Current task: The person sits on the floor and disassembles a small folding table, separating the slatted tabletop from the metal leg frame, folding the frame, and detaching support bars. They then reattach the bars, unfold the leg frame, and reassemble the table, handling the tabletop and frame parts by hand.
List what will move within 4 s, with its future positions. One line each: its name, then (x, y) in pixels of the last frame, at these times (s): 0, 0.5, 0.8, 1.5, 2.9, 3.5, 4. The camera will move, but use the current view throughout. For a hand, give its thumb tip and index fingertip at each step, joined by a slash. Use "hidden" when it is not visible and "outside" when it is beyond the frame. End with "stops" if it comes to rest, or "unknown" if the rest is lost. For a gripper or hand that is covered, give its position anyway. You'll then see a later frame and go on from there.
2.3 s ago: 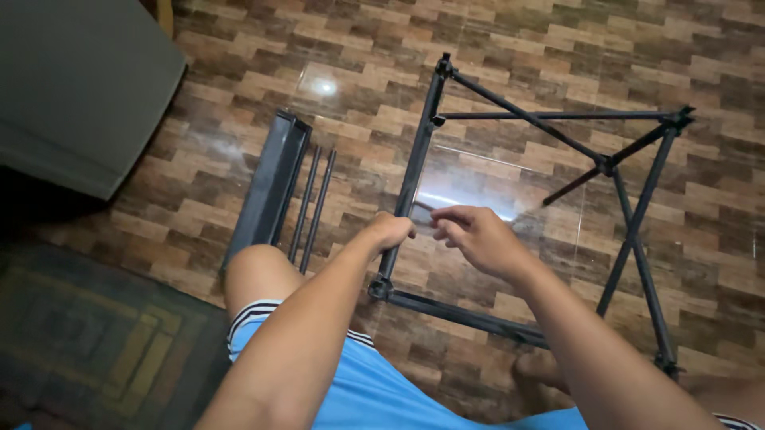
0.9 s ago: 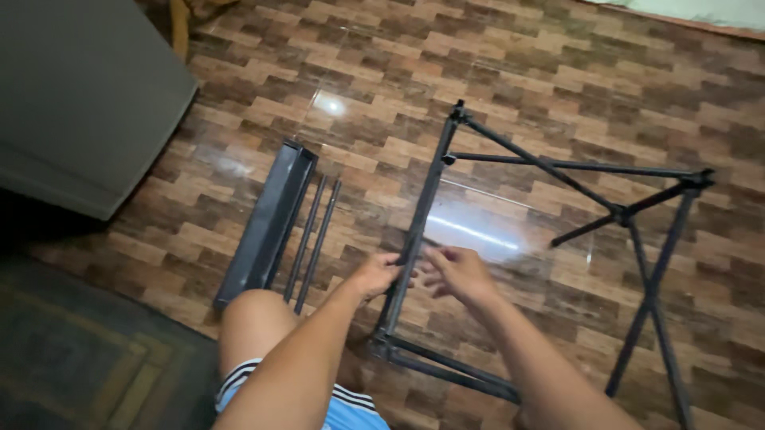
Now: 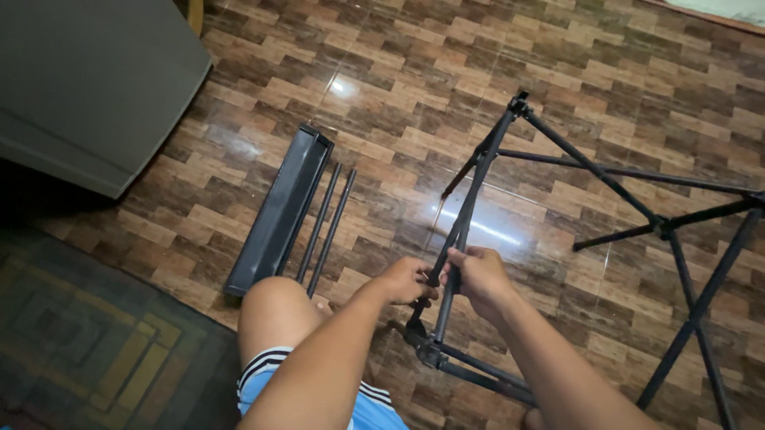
black folding metal table leg frame: (580, 263) (594, 218) (555, 191) (505, 265) (504, 282) stops
left hand: (434, 297)/(438, 286) (484, 251)/(490, 242) (521, 255)/(517, 241) (511, 334)/(511, 312) (430, 415)/(457, 351) (544, 363)/(530, 318) (542, 334)/(532, 325)
right hand: (450, 249)/(446, 257) (535, 202)/(521, 212) (595, 219)/(569, 227) (554, 312)/(542, 311) (573, 329)/(565, 326) (558, 326)/(554, 318) (556, 323)/(555, 312)

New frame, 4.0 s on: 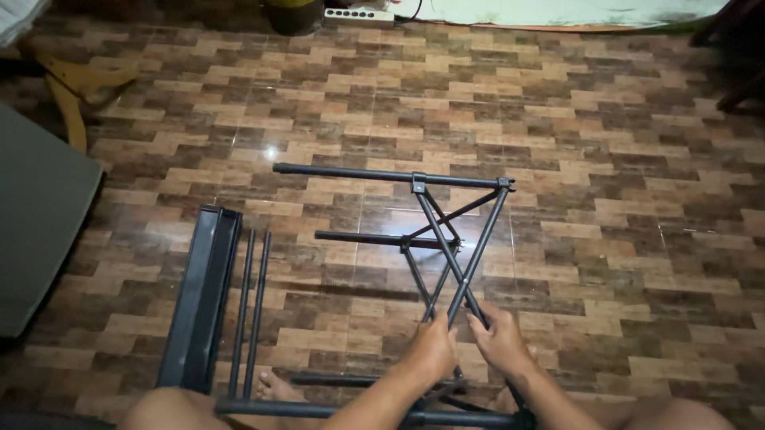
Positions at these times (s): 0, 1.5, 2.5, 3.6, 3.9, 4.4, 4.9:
black folding metal table leg frame: (418, 293) (449, 296) (445, 305) (438, 310) (435, 301) (422, 298) (428, 295)
left hand: (455, 330)/(447, 324) (433, 321)/(434, 311) (379, 224)/(376, 217) (376, 243)/(383, 217) (444, 244)/(407, 200) (427, 227)/(392, 184) (428, 208)/(405, 170)
right hand: (468, 315)/(466, 305) (498, 212)/(498, 211) (440, 246)/(441, 261) (490, 318)/(484, 316) (485, 293)/(475, 296) (474, 270)/(473, 270) (473, 274)/(466, 285)

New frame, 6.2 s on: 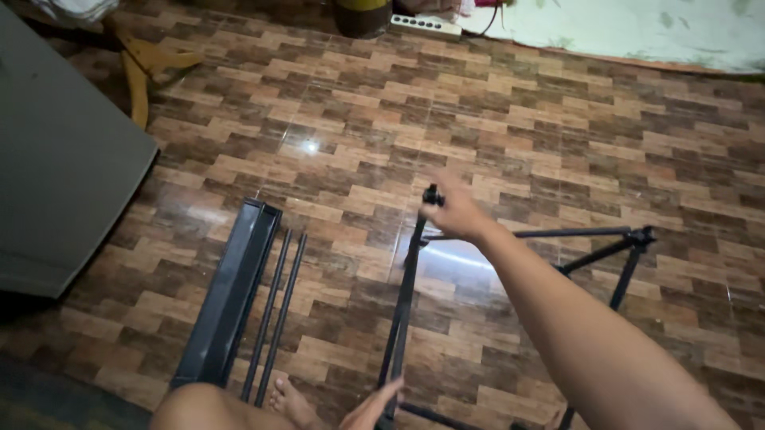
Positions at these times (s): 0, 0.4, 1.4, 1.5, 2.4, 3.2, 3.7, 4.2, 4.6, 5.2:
black folding metal table leg frame: (508, 322) (501, 325) (505, 330) (503, 330) (501, 342) (479, 354) (473, 319) (480, 343) (483, 351) (501, 334)
left hand: (394, 416)/(397, 378) (395, 420)/(403, 393) (420, 343)/(395, 320) (421, 338)/(407, 336) (413, 319)/(399, 332) (420, 363)/(422, 347) (437, 307)/(436, 307) (436, 355)/(452, 322) (450, 321)/(454, 300) (505, 382)/(460, 294)
right hand: (426, 206)/(429, 184) (423, 217)/(418, 178) (413, 251)/(437, 189) (450, 234)/(483, 181) (556, 356)/(554, 362) (528, 340)/(514, 344) (499, 320)/(488, 318) (508, 350)/(502, 336) (517, 359)/(506, 329) (530, 294)/(521, 299)

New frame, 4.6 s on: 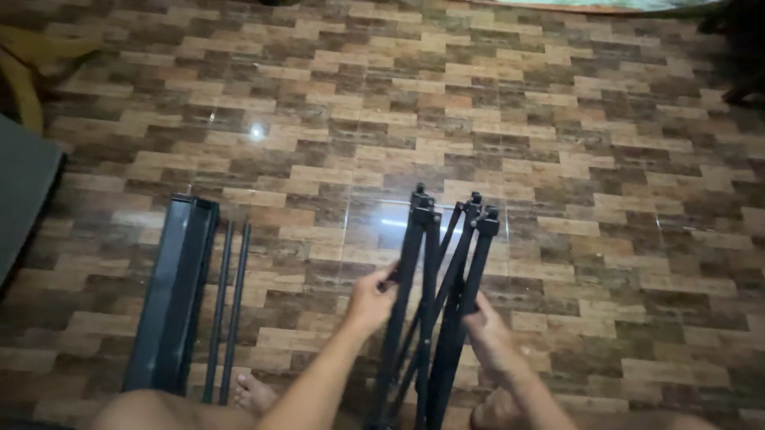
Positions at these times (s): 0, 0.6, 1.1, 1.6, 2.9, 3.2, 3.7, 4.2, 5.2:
black folding metal table leg frame: (436, 311) (446, 291) (430, 286) (371, 286) (240, 301) (243, 303) (227, 307) stops
left hand: (402, 287)/(404, 266) (451, 337)/(403, 258) (445, 338)/(425, 271) (391, 391)/(306, 322) (265, 351)/(217, 332) (249, 361)/(223, 341) (269, 295)/(265, 261) (355, 304)/(342, 271) (372, 418)/(378, 395)
right hand: (465, 312)/(456, 286) (469, 247)/(464, 253) (441, 276)/(430, 270) (383, 257)/(373, 265) (374, 353)/(376, 350) (348, 334)/(345, 333) (357, 301)/(328, 266) (356, 278)/(311, 315) (391, 389)/(374, 391)

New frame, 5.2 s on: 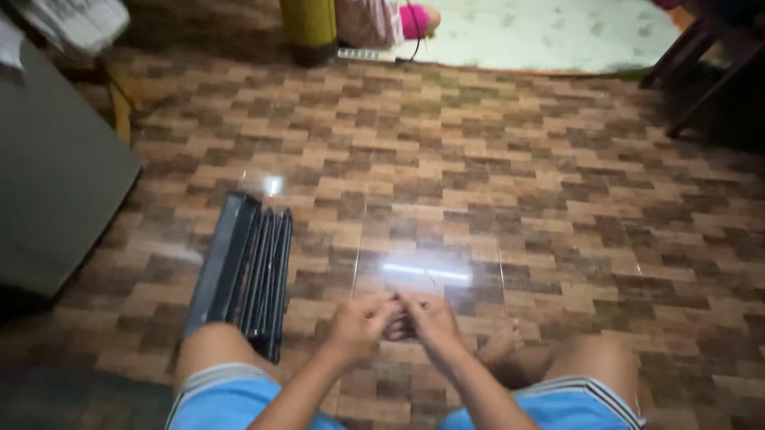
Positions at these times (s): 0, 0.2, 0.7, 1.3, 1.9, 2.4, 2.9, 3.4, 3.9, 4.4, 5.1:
black folding metal table leg frame: (267, 281) (267, 281) (267, 281) (267, 281) (267, 278) (273, 284) (305, 295) (391, 231) (416, 255) (428, 254) (429, 250)
left hand: (393, 304)/(396, 298) (354, 313)/(364, 294) (361, 318)/(364, 297) (362, 332)/(371, 329) (290, 296)/(285, 292) (264, 294)/(248, 285) (298, 308)/(292, 304) (384, 267)/(374, 245) (401, 274)/(404, 259) (389, 269)/(385, 259) (364, 256)/(368, 250)
right hand: (405, 294)/(392, 304) (430, 307)/(420, 296) (432, 305)/(419, 293) (425, 319)/(415, 316) (379, 286)/(372, 289) (374, 262)/(369, 268) (385, 261)/(379, 264) (402, 237)/(406, 225) (430, 256)/(431, 262) (451, 266)/(448, 268) (494, 278)/(487, 274)

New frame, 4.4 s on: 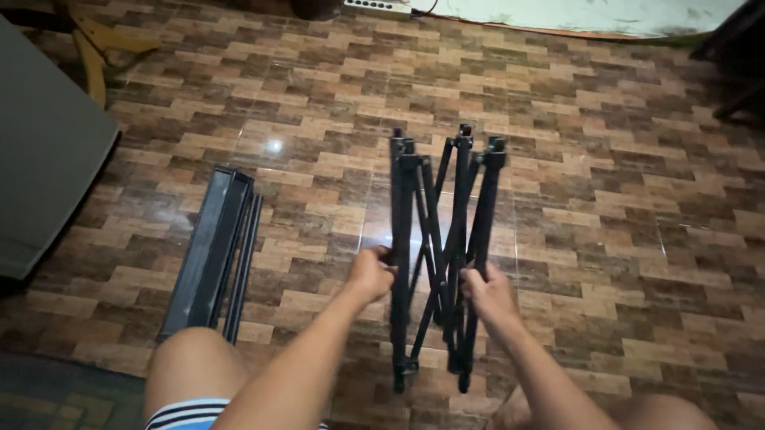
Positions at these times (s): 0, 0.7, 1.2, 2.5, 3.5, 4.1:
black folding metal table leg frame: (440, 257) (443, 252) (443, 251) (450, 254) (427, 243) (432, 239)
left hand: (394, 269)/(390, 256) (367, 253)/(371, 245) (368, 242)/(368, 238) (374, 276)/(378, 273) (407, 287)/(411, 294) (385, 276)/(397, 292)
right hand: (467, 272)/(463, 275) (516, 292)/(508, 285) (543, 276)/(531, 274) (535, 282)/(528, 283) (387, 214)/(381, 222) (380, 207)/(378, 216)

